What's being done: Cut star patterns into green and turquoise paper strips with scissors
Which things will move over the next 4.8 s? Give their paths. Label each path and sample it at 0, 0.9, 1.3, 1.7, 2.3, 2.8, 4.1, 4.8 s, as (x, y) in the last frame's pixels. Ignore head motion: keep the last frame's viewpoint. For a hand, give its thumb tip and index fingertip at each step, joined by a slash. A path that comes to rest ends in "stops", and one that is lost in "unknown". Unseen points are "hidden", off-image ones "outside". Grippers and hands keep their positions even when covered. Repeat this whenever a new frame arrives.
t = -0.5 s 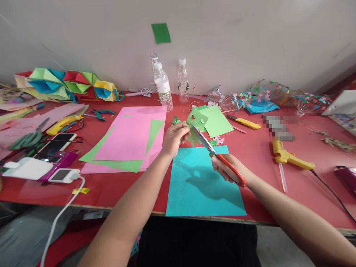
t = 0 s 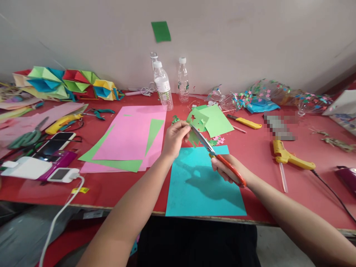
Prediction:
green paper strip with star cutouts: (197, 125) (198, 122) (198, 124) (197, 125) (197, 125) (197, 125) (198, 141) (198, 143)

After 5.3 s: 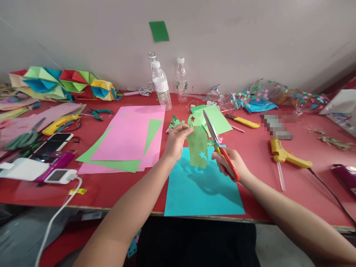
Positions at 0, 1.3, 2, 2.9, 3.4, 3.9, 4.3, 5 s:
red-handled scissors: (219, 147) (236, 135) (220, 148) (216, 151) stops
green paper strip with star cutouts: (198, 142) (216, 140) (176, 111) (165, 108) (168, 108) (166, 106) (175, 105) (178, 102)
left hand: (192, 129)/(190, 133) (208, 138)/(208, 144) (193, 128)/(190, 129) (184, 124)/(182, 126) (184, 124)/(182, 127) (184, 124)/(183, 127) (189, 126)/(188, 129) (189, 125)/(186, 129)
right hand: (209, 154)/(216, 161) (224, 142)/(230, 150) (211, 152)/(223, 157) (207, 156)/(223, 160) (206, 159)/(222, 162) (206, 159)/(223, 163) (206, 159)/(222, 165) (204, 157)/(217, 167)

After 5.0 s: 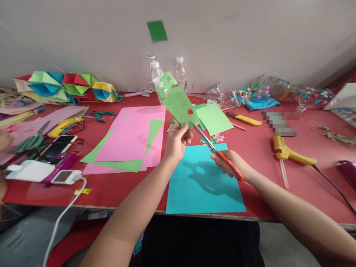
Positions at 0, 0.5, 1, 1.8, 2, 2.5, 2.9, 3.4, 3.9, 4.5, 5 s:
green paper strip with star cutouts: (177, 102) (180, 100) (181, 100) (183, 102) (184, 102) (184, 103) (181, 104) (176, 108) (176, 113) (176, 110) (191, 101)

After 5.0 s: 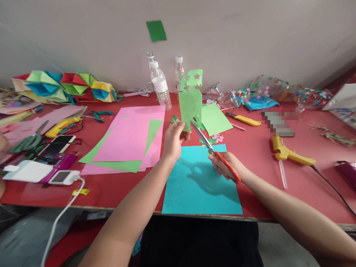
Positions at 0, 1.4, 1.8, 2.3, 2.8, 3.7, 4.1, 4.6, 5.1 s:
green paper strip with star cutouts: (191, 102) (209, 115) (208, 114) (206, 114) (207, 115) (207, 118) (207, 117) (204, 108) (198, 105)
left hand: (186, 122)/(185, 128) (188, 124)/(187, 131) (189, 125)/(187, 132) (189, 125)/(186, 132) (190, 125)/(187, 133) (187, 124)/(187, 131) (186, 125)/(186, 132) (189, 126)/(187, 134) (192, 128)/(189, 137)

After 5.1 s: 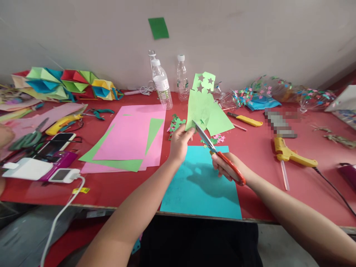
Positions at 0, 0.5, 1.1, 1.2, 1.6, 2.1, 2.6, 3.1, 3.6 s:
green paper strip with star cutouts: (200, 105) (200, 103) (210, 108) (212, 117) (210, 131) (207, 136) stops
left hand: (194, 128)/(191, 136) (194, 127)/(190, 135) (189, 126)/(186, 134) (187, 124)/(185, 131) stops

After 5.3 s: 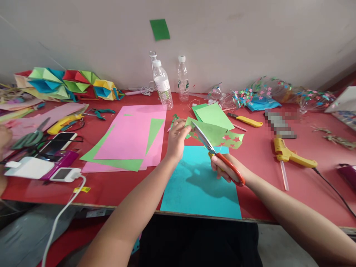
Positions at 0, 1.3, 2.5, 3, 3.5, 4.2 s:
green paper strip with star cutouts: (212, 133) (216, 131) (190, 136) stops

